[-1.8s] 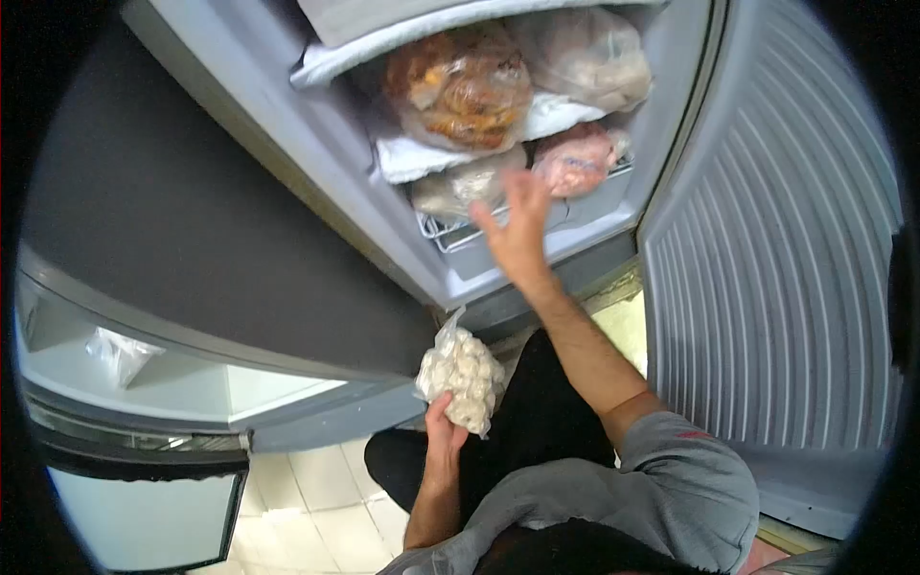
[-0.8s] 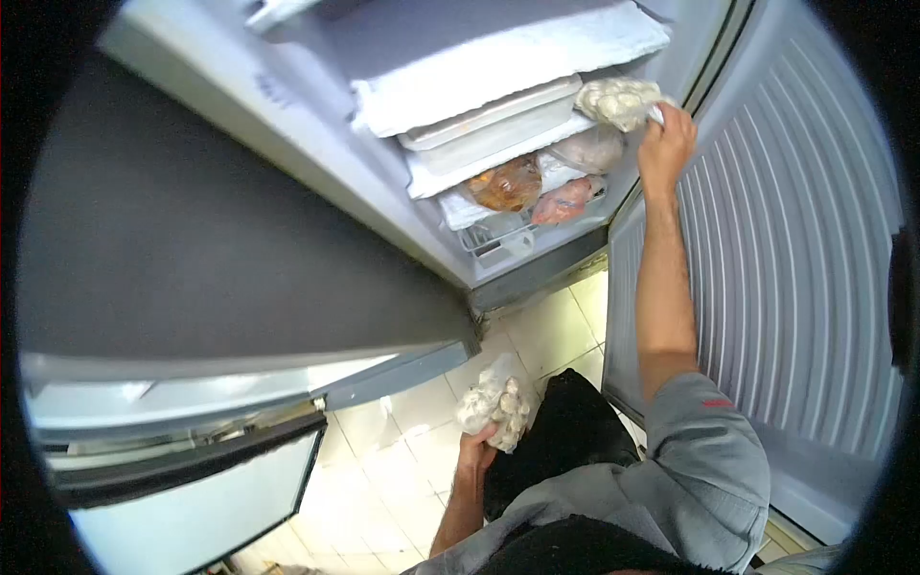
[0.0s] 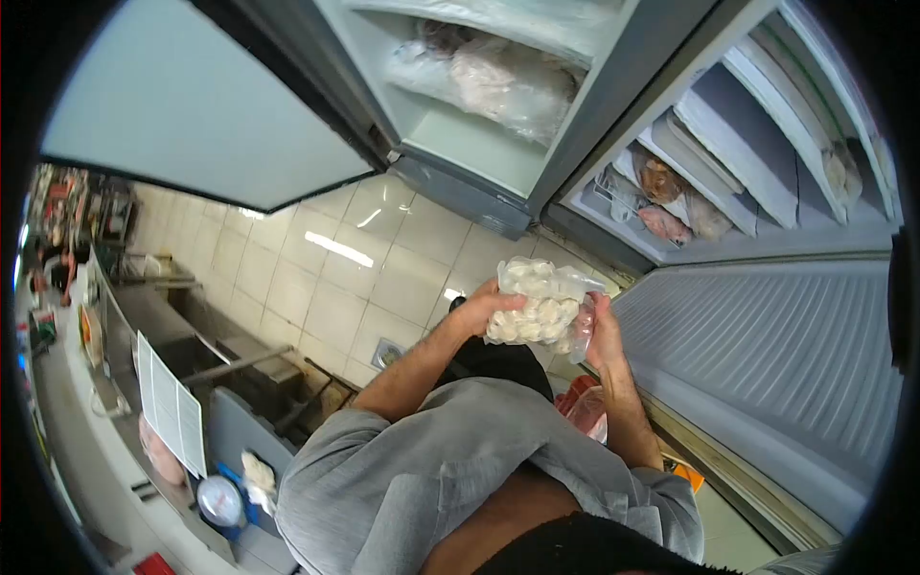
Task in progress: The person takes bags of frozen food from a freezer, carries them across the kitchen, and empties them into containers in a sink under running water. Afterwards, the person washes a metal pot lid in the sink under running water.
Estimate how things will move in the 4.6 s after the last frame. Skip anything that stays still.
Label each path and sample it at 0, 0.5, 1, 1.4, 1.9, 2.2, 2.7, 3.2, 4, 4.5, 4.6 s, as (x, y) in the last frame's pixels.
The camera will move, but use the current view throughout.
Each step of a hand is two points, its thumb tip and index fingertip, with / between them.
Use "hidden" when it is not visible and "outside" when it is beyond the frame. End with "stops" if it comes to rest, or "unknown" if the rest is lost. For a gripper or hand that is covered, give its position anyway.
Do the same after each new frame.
clear bag of small round dumplings: (535, 302) (511, 323) (392, 255) (245, 255) (163, 246) (129, 235) (124, 170) (119, 165) (80, 154) (78, 179) (75, 184)
small clear bag of pale dumplings: (575, 328) (491, 312) (413, 297) (269, 277) (178, 245) (141, 241) (130, 187) (119, 178) (84, 154) hidden hidden
clear bag of large beige dumplings: (259, 471) (259, 471) (270, 482) (281, 474) (235, 508) (153, 438) (113, 207) (110, 169) (117, 169) hidden hidden
left hand: (520, 294)/(532, 273) (501, 324)/(498, 289) (256, 476)/(272, 483) (266, 484)/(272, 481) (214, 507)/(227, 511) (129, 431)/(143, 439) (92, 219)/(97, 212) (96, 178)/(99, 172) (102, 168)/(106, 160) (80, 197)/(85, 190) (79, 201)/(83, 194)
right hand: (593, 293)/(582, 284) (534, 312)/(520, 289) (398, 225)/(387, 226) (242, 228)/(243, 234) (158, 227)/(164, 232) (123, 217)/(129, 221) (121, 170)/(128, 167) (115, 159)/(124, 152) (81, 138)/(82, 145) (78, 166)/(81, 171) (74, 171)/(77, 176)

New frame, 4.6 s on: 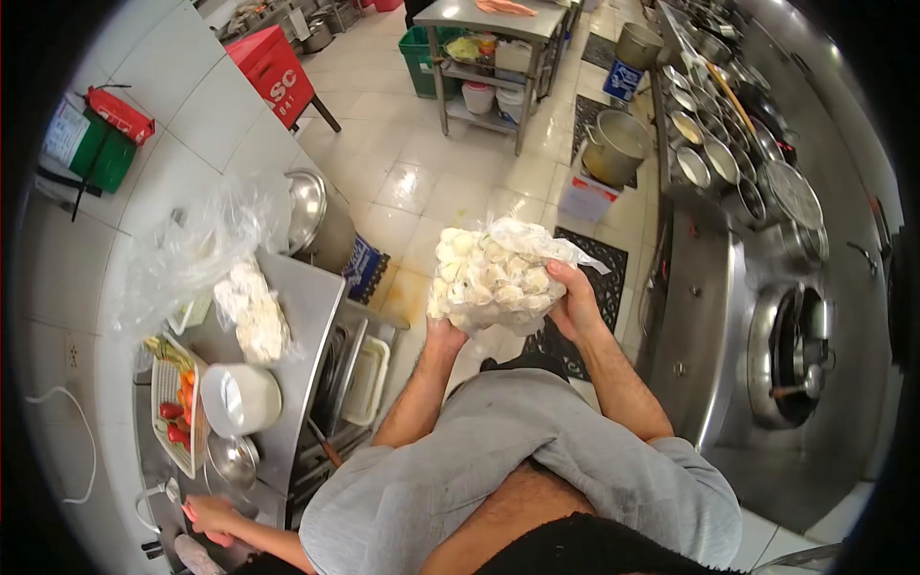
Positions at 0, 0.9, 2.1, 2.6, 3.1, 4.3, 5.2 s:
clear bag of small round dumplings: (496, 272) (353, 44) outside outside outside outside outside
left hand: (435, 275)/(464, 258) (334, 80)/(342, 75) (319, 3)/(325, 2) outside outside outside outside
right hand: (553, 260)/(530, 247) (367, 22)/(367, 30) outside outside outside outside outside

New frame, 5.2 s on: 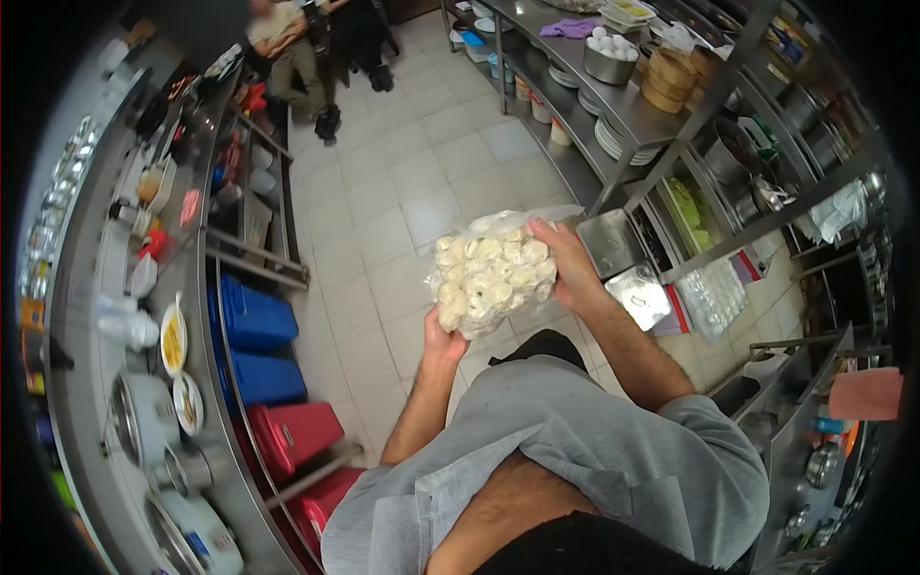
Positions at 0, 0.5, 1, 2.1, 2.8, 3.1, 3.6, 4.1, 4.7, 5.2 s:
clear bag of small round dumplings: (492, 272) (441, 68) (405, 8) outside outside outside outside outside outside outside
left hand: (444, 291)/(463, 277) (416, 93)/(429, 91) (388, 25)/(398, 25) outside outside outside outside outside outside outside
right hand: (534, 218)/(525, 222) (458, 29)/(459, 43) outside outside outside outside outside outside outside outside

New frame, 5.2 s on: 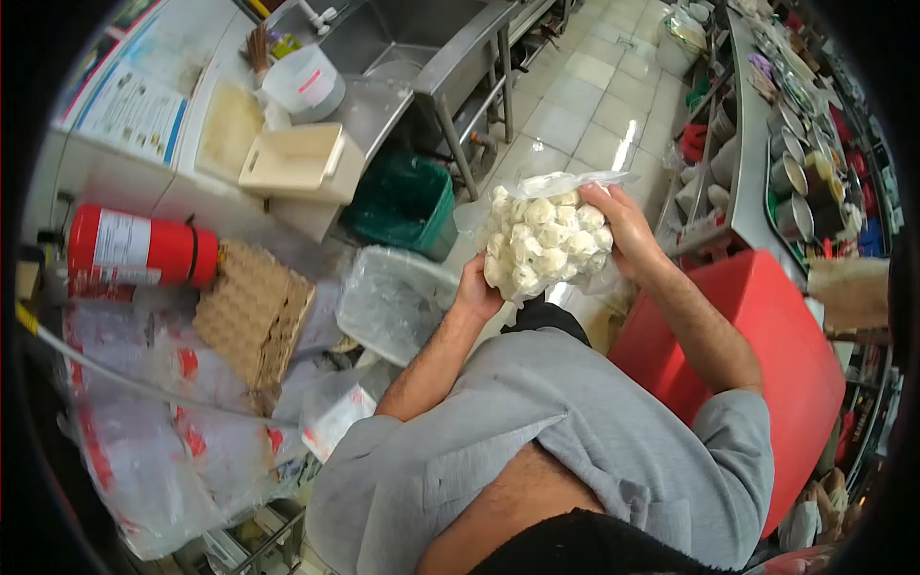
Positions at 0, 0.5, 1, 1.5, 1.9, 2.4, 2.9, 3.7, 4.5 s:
clear bag of small round dumplings: (546, 237) (426, 45) (384, 35) (370, 51) (358, 40) stops
white faucet handle: (329, 16) (329, 16) (329, 16) (329, 16) (329, 16) (292, 8) stops
small crumpled white scrap: hidden hidden hidden (248, 101) (248, 101) (248, 101) (248, 101) hidden (342, 62)
left hand: (487, 244)/(511, 234) (385, 57)/(397, 49) (355, 33)/(363, 32) (343, 36)/(351, 40) (315, 9)/(312, 15) (311, 7)/(305, 11) (299, 7)/(300, 10) (355, 50)/(348, 55) (347, 87)/(344, 96)
right hand: (587, 180)/(578, 188) outside outside (359, 14)/(358, 25) (304, 10)/(307, 9) (286, 11)/(287, 12) (288, 17)/(287, 12) (245, 93)/(232, 95) (340, 60)/(329, 66)

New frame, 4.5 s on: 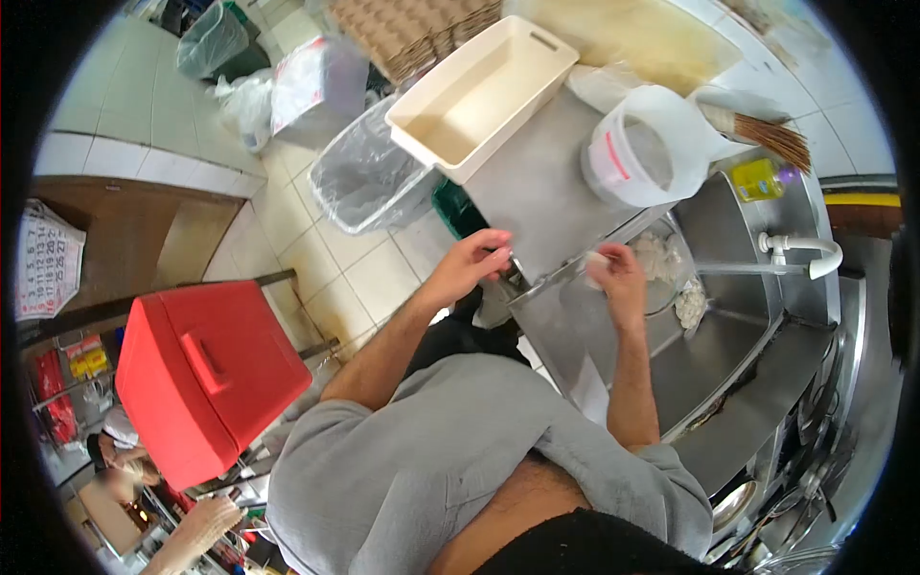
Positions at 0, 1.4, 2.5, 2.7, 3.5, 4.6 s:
small clear bag of pale dumplings: (670, 263) (671, 269) (731, 350) (747, 366) (616, 354) (616, 354)
cream rectangular plastic tub: (482, 98) (482, 98) (660, 339) (670, 314) (615, 339) (618, 333)
left hand: (505, 247)/(510, 237) (405, 125)/(397, 128) (651, 304)/(642, 283) (653, 291)/(646, 280) (616, 295)/(614, 273) (597, 298)/(609, 267)
right hand: (592, 263)/(598, 245) (669, 277)/(691, 280) (763, 364)/(755, 365) (775, 389)/(766, 389) (693, 318)/(700, 322) (693, 302)/(699, 320)

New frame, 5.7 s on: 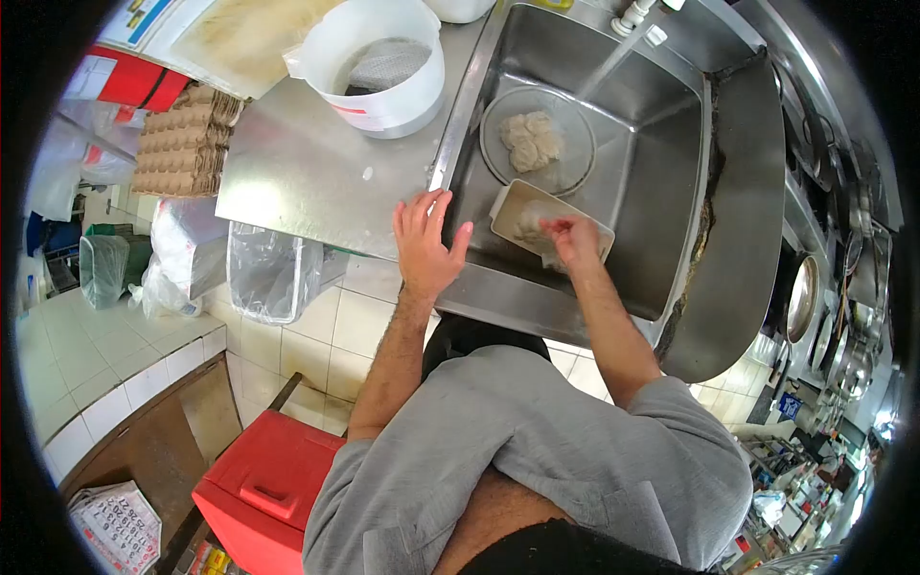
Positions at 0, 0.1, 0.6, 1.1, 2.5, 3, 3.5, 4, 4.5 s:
clear bag of small round dumplings: (535, 224) (525, 218) (525, 218) (525, 218) (534, 141) (534, 132) (540, 128) (562, 121) (536, 121)
small clear bag of pale dumplings: (568, 242) (568, 242) (568, 242) (568, 242) (584, 129) hidden hidden hidden hidden
clear bag of large beige dumplings: (530, 141) (530, 141) (528, 140) (553, 150) (669, 92) (591, 100) (593, 104) (597, 105) (605, 106)
cream rectangular plastic tub: (549, 229) (549, 229) (549, 229) (549, 229) (565, 133) (561, 121) (564, 121) (576, 123) (576, 123)
left hand: (467, 222)/(450, 190) (467, 221)/(450, 191) (467, 214)/(451, 185) (519, 196)/(523, 168) (514, 149)/(511, 146) (525, 143)/(520, 139) (529, 135)/(517, 133) (557, 124)/(557, 98) (584, 95)/(585, 93)
right hand: (568, 213)/(566, 208) (546, 209)/(541, 205) (548, 126)/(540, 134) (575, 142)/(582, 149) (686, 92)/(680, 100) (622, 98)/(616, 100) (599, 103)/(631, 110) (596, 113)/(613, 124) (594, 133)/(608, 142)

